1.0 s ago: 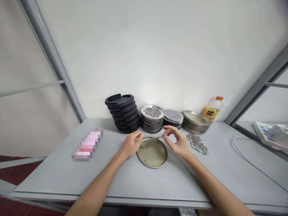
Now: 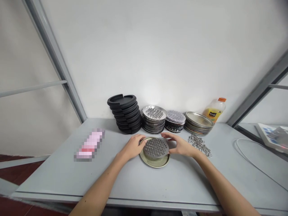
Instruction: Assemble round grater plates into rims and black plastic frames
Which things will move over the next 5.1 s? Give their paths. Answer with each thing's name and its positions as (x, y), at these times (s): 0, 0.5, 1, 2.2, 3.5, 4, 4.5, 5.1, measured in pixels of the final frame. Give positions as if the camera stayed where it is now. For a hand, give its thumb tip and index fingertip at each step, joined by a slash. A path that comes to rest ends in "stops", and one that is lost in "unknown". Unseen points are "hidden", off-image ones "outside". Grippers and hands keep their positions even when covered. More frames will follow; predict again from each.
flat perforated metal grater disc: (156, 148) (155, 148) (154, 152) (154, 152) (153, 152) (154, 152) (155, 156) (157, 157)
left hand: (147, 140)/(149, 138) (147, 140)/(149, 139) (147, 140)/(150, 139) (150, 162)/(152, 141) (150, 168)/(151, 142) (149, 169)/(151, 137) (147, 143)/(146, 140) (152, 179)/(156, 140)
right hand: (168, 151)/(161, 136) (168, 152)/(161, 138) (167, 149)/(161, 139) (163, 146)/(162, 149) (164, 145)/(162, 149) (163, 146)/(162, 149) (166, 144)/(164, 146) (164, 147)/(160, 148)

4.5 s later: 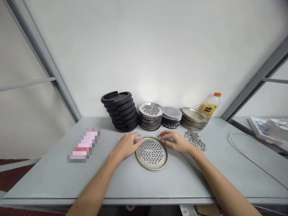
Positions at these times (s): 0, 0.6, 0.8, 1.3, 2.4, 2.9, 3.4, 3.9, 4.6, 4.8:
round tin base, gold inside and blue underneath: (152, 153) (154, 154) (154, 153) (154, 154) (154, 150) (153, 149) stops
left hand: (143, 140)/(142, 137) (148, 176)/(152, 137) (149, 175)/(152, 137) (150, 176)/(153, 140) (153, 153)/(151, 137) (153, 167)/(151, 135) (152, 164)/(151, 135) stops
right hand: (162, 140)/(160, 142) (161, 144)/(156, 145) (160, 145)/(156, 146) (160, 147)/(155, 146) (165, 141)/(154, 140) (161, 139)/(153, 136) (155, 140)/(152, 136) stops

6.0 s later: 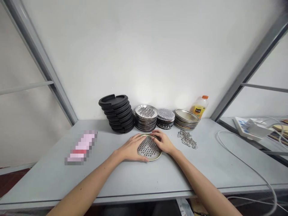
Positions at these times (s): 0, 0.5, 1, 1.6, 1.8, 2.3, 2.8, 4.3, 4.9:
rimmed silver perforated grater lid: (146, 112) (146, 112) (146, 112) (146, 112) (146, 112) (147, 111) (157, 106) (155, 141) (149, 140)
right hand: (152, 137)/(149, 135) (159, 133)/(156, 132) (159, 133)/(158, 134) (158, 125)/(157, 119) (151, 120)/(150, 115) (154, 116)/(152, 115) (168, 111)/(167, 110) (152, 120)/(149, 123) (149, 123)/(150, 129)

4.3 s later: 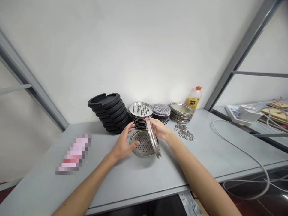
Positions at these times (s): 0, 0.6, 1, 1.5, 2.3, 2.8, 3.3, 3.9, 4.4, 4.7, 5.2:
rimmed silver perforated grater lid: (153, 138) (146, 138) (145, 135) (147, 137) (146, 142) stops
left hand: (141, 141)/(134, 122) (148, 161)/(135, 123) (143, 146)/(129, 120) (143, 150)/(135, 124) (142, 160)/(135, 127) (140, 160)/(135, 126) (137, 160)/(135, 128) (139, 162)/(138, 131) (139, 162)/(137, 134) stops
right hand: (148, 117)/(145, 120) (145, 121)/(147, 126) (147, 121)/(146, 126) (149, 123)/(154, 131) (147, 126)/(153, 133) (147, 127)/(154, 134) (146, 128)/(149, 135) (147, 129)/(145, 132) (145, 131)/(144, 130) stops

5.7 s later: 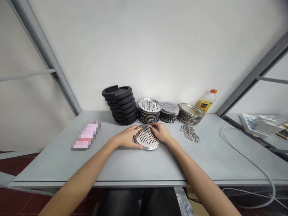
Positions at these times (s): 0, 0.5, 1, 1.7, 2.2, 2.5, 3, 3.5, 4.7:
round tin base, gold inside and blue underneath: (146, 137) hidden hidden hidden hidden hidden hidden hidden (144, 128)
rimmed silver perforated grater lid: (148, 137) (147, 136) (146, 137) (147, 137) (147, 137) (146, 137) (145, 137) (146, 138) (144, 124)
left hand: (142, 150)/(143, 127) (141, 150)/(141, 127) (140, 150)/(142, 126) (142, 152)/(143, 126) (141, 152)/(141, 128) (142, 152)/(141, 128) (147, 149)/(141, 125) (147, 154)/(141, 126) (141, 129)/(141, 123)
right hand: (151, 126)/(150, 126) (151, 127)/(151, 129) (152, 128)/(151, 128) (153, 126)/(151, 127) (152, 127)/(151, 128) (151, 128)/(151, 128) (146, 131)/(144, 126) (145, 134)/(141, 127) (150, 129)/(148, 124)

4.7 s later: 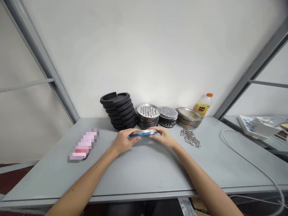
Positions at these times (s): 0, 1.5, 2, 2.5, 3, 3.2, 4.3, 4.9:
round tin base, gold inside and blue underneath: (143, 134) (146, 129) (143, 131) (146, 134) (146, 141) (146, 140) hidden hidden
rimmed silver perforated grater lid: (143, 131) hidden (143, 121) (147, 129) (147, 137) (147, 136) (146, 142) (146, 142)
left hand: (140, 136)/(140, 130) (139, 132)/(137, 124) (135, 128)/(135, 124) (139, 137)/(139, 129) (144, 147)/(148, 136) (144, 146)/(148, 136) (145, 154)/(144, 134) (142, 144)/(140, 128)
right hand: (149, 136)/(147, 130) (158, 128)/(152, 124) (151, 134)/(149, 125) (153, 138)/(151, 134) (154, 141)/(149, 134) (153, 143)/(151, 132) (152, 151)/(149, 138) (156, 138)/(153, 129)

